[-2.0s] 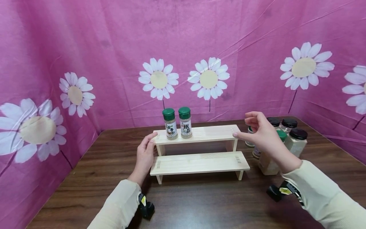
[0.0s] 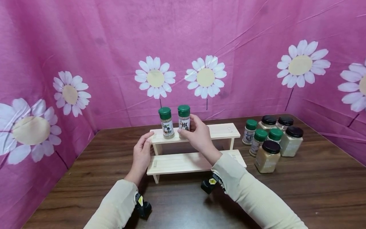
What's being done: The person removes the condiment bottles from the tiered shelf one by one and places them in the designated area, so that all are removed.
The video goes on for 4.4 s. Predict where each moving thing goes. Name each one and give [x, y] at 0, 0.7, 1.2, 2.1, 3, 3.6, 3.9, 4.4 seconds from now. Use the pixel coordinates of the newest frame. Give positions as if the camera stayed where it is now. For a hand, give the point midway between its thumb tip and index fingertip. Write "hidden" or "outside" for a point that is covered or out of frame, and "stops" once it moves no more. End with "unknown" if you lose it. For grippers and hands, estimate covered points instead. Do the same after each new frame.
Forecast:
green-capped pepper salt bottle: [184, 121] [201, 120] [222, 120] [266, 122] [296, 134] [294, 144] [289, 148] [286, 156]
right hand: [185, 123] [202, 123] [224, 122] [268, 122] [298, 138] [298, 147] [294, 152] [291, 158]

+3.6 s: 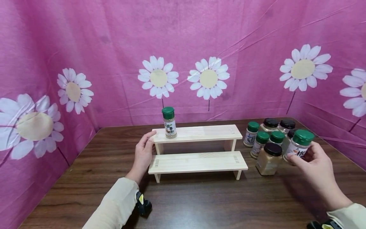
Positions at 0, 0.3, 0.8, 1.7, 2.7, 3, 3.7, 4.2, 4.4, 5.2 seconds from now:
green-capped pepper salt bottle: [298, 146] [293, 151] [289, 158] stops
right hand: [300, 150] [295, 155] [292, 160] [292, 161] [301, 133] [290, 125] [250, 112] [225, 112] [216, 112] [194, 115]

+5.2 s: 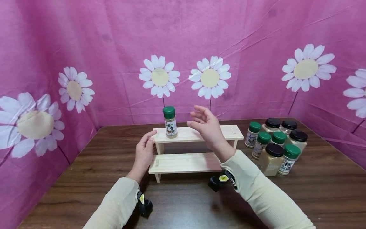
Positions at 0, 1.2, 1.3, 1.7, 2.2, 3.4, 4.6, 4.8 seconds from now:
green-capped five-spice bottle: [170, 122] [170, 122] [170, 122] [174, 120] [183, 116] [218, 120] [277, 118] [294, 121]
right hand: [195, 115] [171, 120] [171, 120] [175, 118] [185, 115] [222, 119] [282, 115] [300, 120]

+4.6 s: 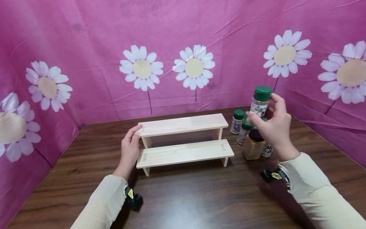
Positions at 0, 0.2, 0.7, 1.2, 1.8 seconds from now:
green-capped five-spice bottle: [259, 106] [274, 108] [298, 122] [290, 134] [287, 142]
right hand: [263, 103] [279, 107] [298, 123] [293, 138] [288, 144]

